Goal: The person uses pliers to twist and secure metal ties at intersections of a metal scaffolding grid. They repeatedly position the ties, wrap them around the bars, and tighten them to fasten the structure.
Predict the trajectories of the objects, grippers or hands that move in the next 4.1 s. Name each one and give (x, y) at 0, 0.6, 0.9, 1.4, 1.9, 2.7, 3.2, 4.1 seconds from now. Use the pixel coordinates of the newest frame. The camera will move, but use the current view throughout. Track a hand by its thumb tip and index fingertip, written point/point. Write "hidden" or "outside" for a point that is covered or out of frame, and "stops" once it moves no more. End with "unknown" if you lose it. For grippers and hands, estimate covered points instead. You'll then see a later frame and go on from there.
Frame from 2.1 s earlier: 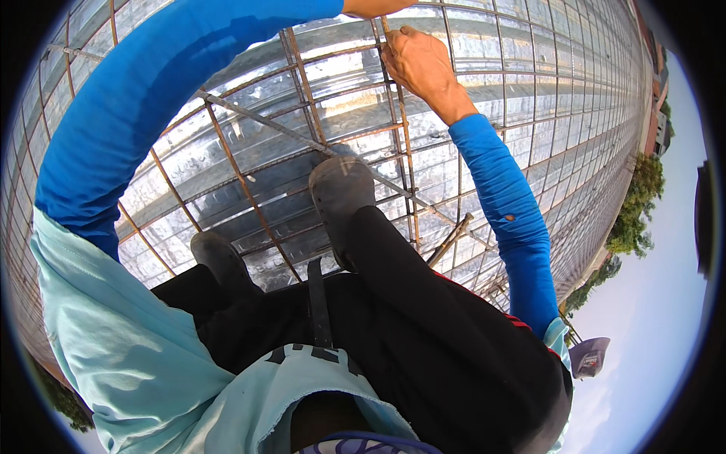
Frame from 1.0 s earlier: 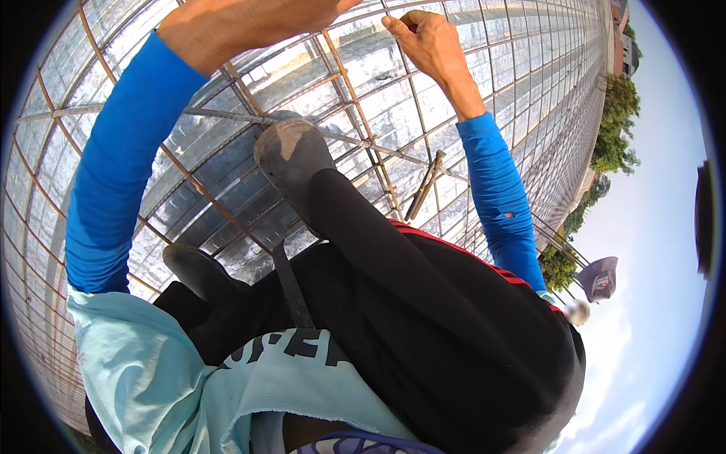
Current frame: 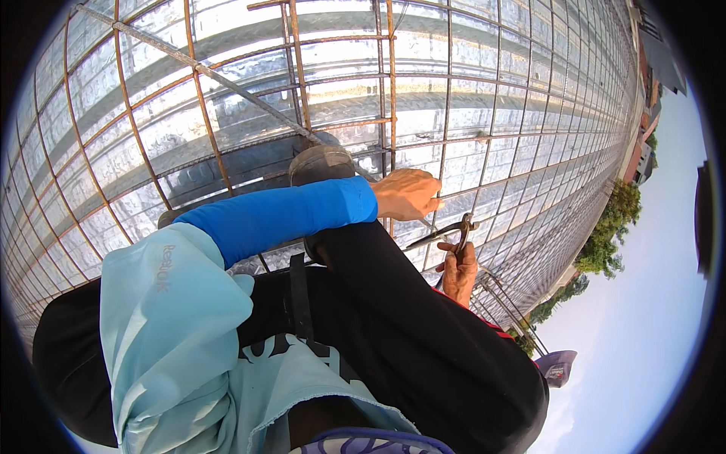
steel tying pliers: (457, 235) (390, 77) (349, 50) (352, 33) (382, 33) (368, 35) (385, 40) (367, 23)
thin metal tie wire: (402, 14) (402, 14) (402, 14) (402, 14) (402, 14) hidden hidden (409, 64)
left hand: (442, 203)/(432, 195) (431, 70)/(454, 72) (439, 70)/(466, 69) (461, 71)/(473, 64) (434, 60)/(465, 55) (439, 53)/(477, 78) (425, 67)/(438, 67) (423, 80)/(431, 75)
right hand: (450, 251)/(451, 252) (467, 111)/(458, 99) (484, 109)/(477, 99) (475, 96)/(474, 92) (457, 114)/(458, 93) (491, 96)/(478, 62) (470, 82)/(484, 104) (500, 68)/(484, 39)

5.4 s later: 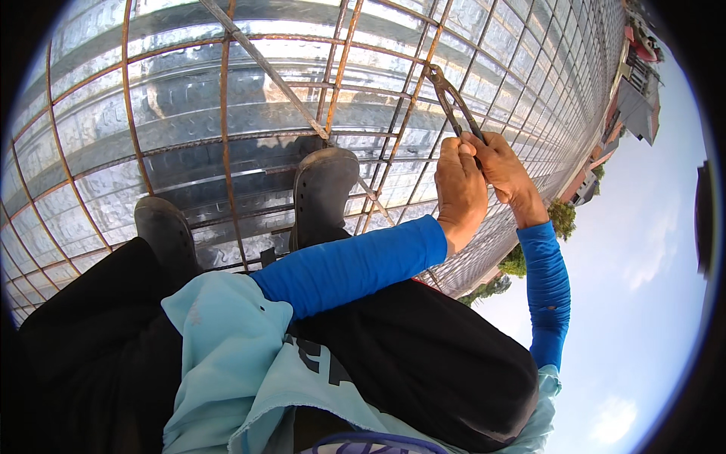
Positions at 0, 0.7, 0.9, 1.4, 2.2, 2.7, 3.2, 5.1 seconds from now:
steel tying pliers: (456, 110) (464, 104) (462, 100) (469, 94) (473, 106) (472, 105) (473, 103) (464, 93)
left hand: (465, 145)/(473, 151) (504, 144)/(511, 150) (505, 135)/(511, 137) (526, 117)/(531, 125) (459, 109)/(454, 116) (455, 77)/(454, 76) (455, 69)/(454, 72) (466, 78)/(464, 96)
right hand: (468, 131)/(469, 154) (481, 141)/(485, 133) (483, 136)/(503, 123) (510, 139)/(509, 135) (482, 146)/(491, 135) (486, 141)/(500, 138) (488, 139)/(502, 135) (488, 132)/(497, 113)

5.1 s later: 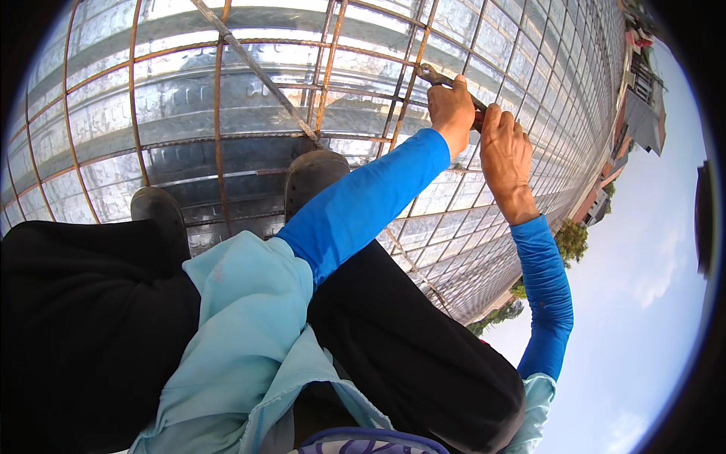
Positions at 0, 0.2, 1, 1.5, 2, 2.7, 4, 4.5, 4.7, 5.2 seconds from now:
steel tying pliers: (458, 93) (465, 103) (452, 100) (451, 116) (455, 113) (457, 100) (457, 118) (449, 105) (450, 100) (457, 121)
left hand: (459, 78)/(460, 98) (452, 73)/(450, 96) (450, 76)/(449, 93) (446, 84)/(448, 98) (448, 79)/(451, 89) (444, 77)/(451, 87) (443, 81)/(449, 99) (438, 82)/(450, 93) (443, 82)/(452, 93) (449, 85)/(451, 93)
right hand: (486, 132)/(493, 111) (470, 126)/(480, 139) (471, 139)/(479, 127) (447, 151)/(454, 154) (461, 132)/(459, 137) (474, 134)/(487, 116) (463, 134)/(456, 155) (469, 147)/(478, 134) (472, 138)/(480, 128) (457, 135)/(456, 156)

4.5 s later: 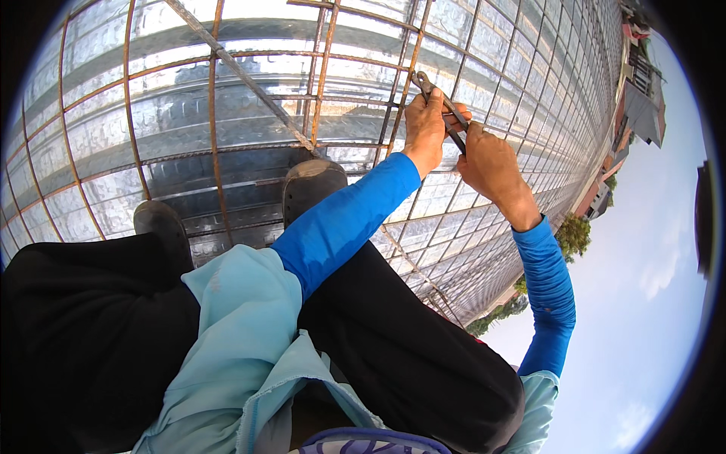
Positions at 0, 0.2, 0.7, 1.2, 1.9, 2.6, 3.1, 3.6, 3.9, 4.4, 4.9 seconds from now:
steel tying pliers: (446, 111) (447, 106) (454, 126) (453, 130) (454, 131) (447, 124) (452, 114) (449, 100) (458, 128) (450, 118) (459, 168)
left hand: (435, 89)/(447, 99) (439, 88)/(449, 99) (446, 91)/(448, 99) (444, 91)/(446, 98) (440, 87)/(447, 96) (442, 89)/(444, 96) (442, 83)/(449, 88) (442, 81)/(453, 91) (444, 92)/(456, 105) (444, 81)/(463, 91) (462, 136)/(445, 148)
right hand: (467, 153)/(476, 140) (470, 144)/(478, 134) (454, 143)/(453, 164) (482, 166)/(471, 162) (469, 191)/(461, 186) (468, 182)/(504, 125) (471, 152)/(482, 103) (475, 137)/(473, 110) (461, 124)/(457, 149) (447, 147)/(437, 144) (453, 174)/(445, 171)

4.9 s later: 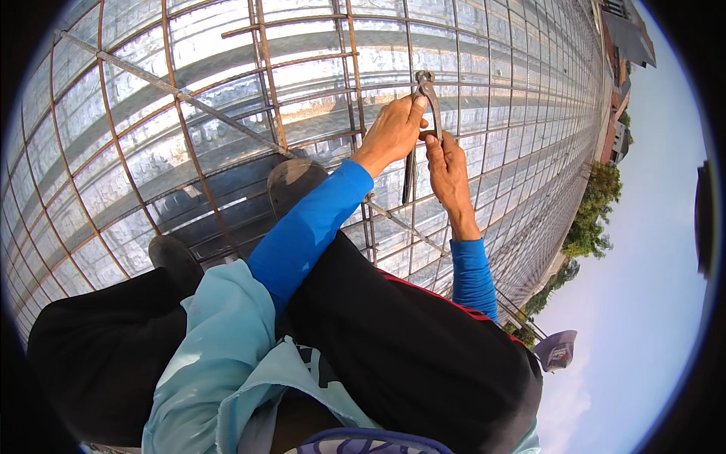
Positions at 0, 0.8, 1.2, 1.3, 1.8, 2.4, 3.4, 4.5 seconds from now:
steel tying pliers: (425, 127) (450, 108) (439, 93) stops
thin metal tie wire: hidden (465, 147) (451, 149) (448, 149) (430, 151) (428, 151) (427, 169) (491, 110)
left hand: (425, 98)/(419, 118) (471, 157)/(469, 165) (445, 118)/(465, 125) (438, 109)/(459, 115) (426, 86)/(447, 95) (426, 77)/(442, 83) (471, 83)/(486, 90) (487, 115)/(483, 109)
right hand: (431, 139)/(426, 140) (470, 122)/(469, 135) (443, 124)/(440, 128) (449, 128)/(443, 127) (428, 167)/(417, 161) (428, 167)/(412, 176) (422, 199)/(394, 196) (497, 118)/(496, 109)

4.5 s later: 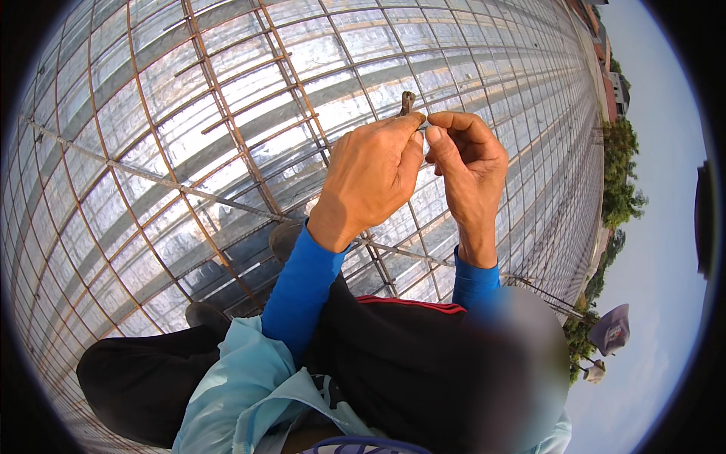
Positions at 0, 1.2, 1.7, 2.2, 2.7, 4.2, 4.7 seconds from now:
thin metal tie wire: (424, 126) (423, 135) (422, 135) (428, 144) (436, 153) (235, 144) (259, 149)
left hand: (417, 134)/(419, 128) (415, 134)/(420, 168) (419, 141)/(408, 153) (422, 142)/(420, 163) (438, 156)/(446, 183) (158, 130)/(200, 120) (215, 117)/(242, 104)
right hand: (431, 132)/(431, 122) (431, 131)/(429, 116) (427, 129)/(437, 130) (432, 145)/(436, 150) (438, 155)/(438, 148) (273, 150)/(277, 162) (292, 168)/(299, 178)

